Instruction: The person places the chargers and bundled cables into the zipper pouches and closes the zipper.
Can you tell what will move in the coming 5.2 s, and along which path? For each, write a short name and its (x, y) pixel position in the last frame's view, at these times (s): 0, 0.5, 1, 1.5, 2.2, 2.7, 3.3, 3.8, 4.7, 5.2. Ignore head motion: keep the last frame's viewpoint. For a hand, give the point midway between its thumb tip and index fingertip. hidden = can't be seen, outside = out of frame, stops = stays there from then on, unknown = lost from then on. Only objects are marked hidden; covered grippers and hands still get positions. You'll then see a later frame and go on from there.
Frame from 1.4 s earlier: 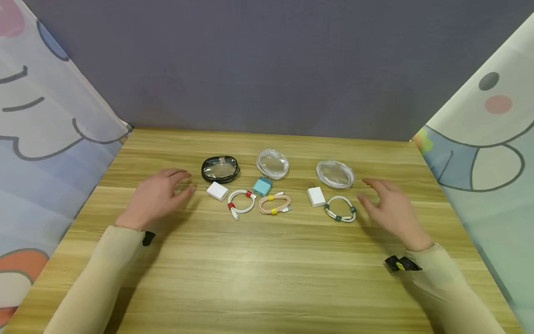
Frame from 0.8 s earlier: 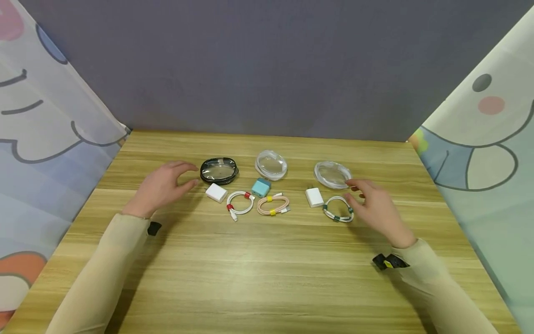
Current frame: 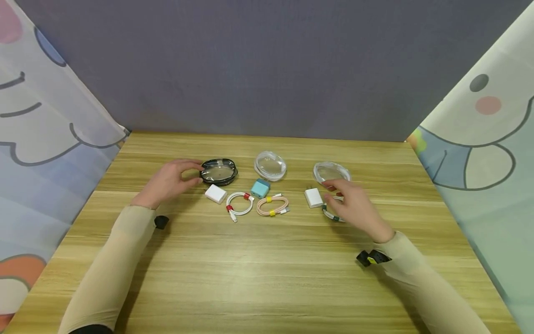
right hand: (325, 191) (309, 190) (294, 192) (283, 191) (268, 194) (257, 193) (236, 190) (221, 189) (209, 193) (209, 195)

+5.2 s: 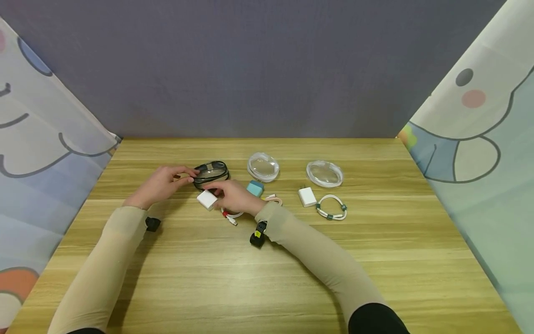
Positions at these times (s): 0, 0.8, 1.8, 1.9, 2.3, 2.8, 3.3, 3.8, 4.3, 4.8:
black-rimmed clear zipper pouch: (211, 174) (208, 176) (207, 177) (206, 177) (207, 177) (207, 178) (208, 179) (208, 180) (208, 187) (209, 187)
white charger: (207, 199) (209, 199) (215, 183) (215, 182) (213, 182) (210, 183) (211, 183) (211, 179) (210, 187) (210, 187)
left hand: (189, 178) (186, 178) (186, 178) (185, 178) (185, 179) (185, 180) (186, 182) (188, 193) (184, 198) (184, 198)
right hand: (202, 198) (202, 201) (210, 184) (211, 184) (215, 184) (214, 186) (221, 197) (228, 200) (230, 199) (235, 201)

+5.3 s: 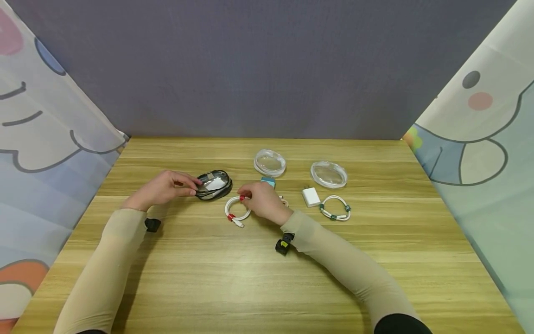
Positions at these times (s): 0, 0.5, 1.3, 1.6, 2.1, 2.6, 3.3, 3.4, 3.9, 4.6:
coiled white cable with red ties: (238, 209) (234, 208) (222, 190) (220, 186) (217, 185) stops
left hand: (190, 195) (192, 191) (189, 179) (189, 180) (189, 180) (190, 180) (193, 190) (194, 191) (193, 197) (195, 198)
right hand: (237, 200) (235, 199) (225, 185) stops

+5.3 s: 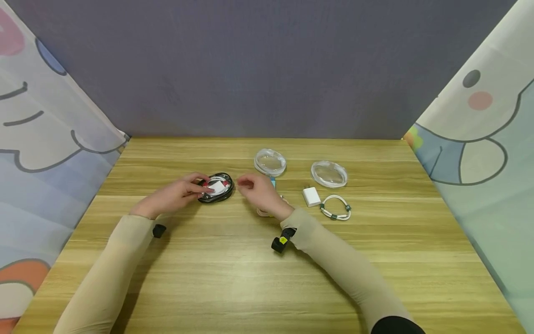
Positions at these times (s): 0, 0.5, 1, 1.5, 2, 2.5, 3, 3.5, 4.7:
black-rimmed clear zipper pouch: (217, 187) (223, 195) (228, 202) (237, 214) (249, 225) stops
white charger: (218, 187) (224, 195) (230, 202) (238, 213) (249, 224) stops
coiled white cable with red ties: (218, 186) (224, 195) (229, 201) (238, 212) (249, 223) stops
left hand: (202, 196) (209, 205) (214, 211) (224, 223) (233, 234) (235, 235) (235, 235) (237, 237) (242, 240)
right hand: (234, 185) (246, 212) (258, 234) (260, 226) (263, 216) (259, 215) (260, 218) (264, 220) (266, 220)

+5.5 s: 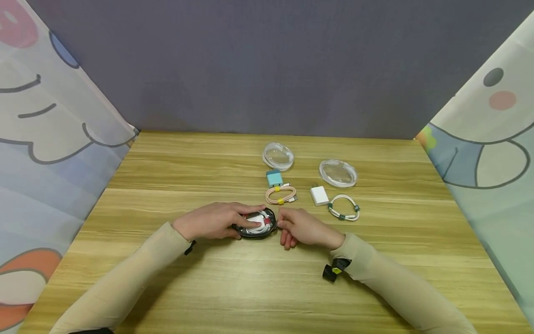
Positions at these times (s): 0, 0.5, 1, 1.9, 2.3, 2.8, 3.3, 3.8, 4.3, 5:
left hand: (248, 237) (247, 237) (246, 232) (253, 234) (252, 235) (254, 235) (251, 230) (254, 227) (253, 228) (252, 222)

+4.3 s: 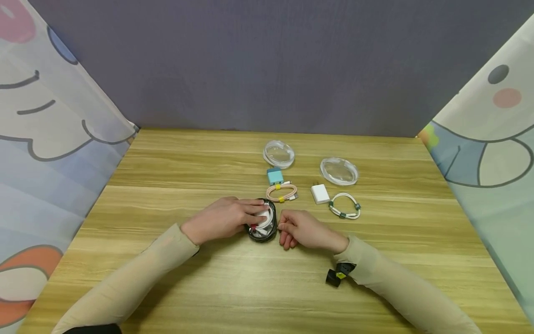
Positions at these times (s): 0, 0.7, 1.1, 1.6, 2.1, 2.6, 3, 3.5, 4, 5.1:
right hand: (279, 233) (284, 227) (281, 220) (282, 221) (286, 226) (287, 231) (286, 219) (284, 216) (285, 217) (289, 230)

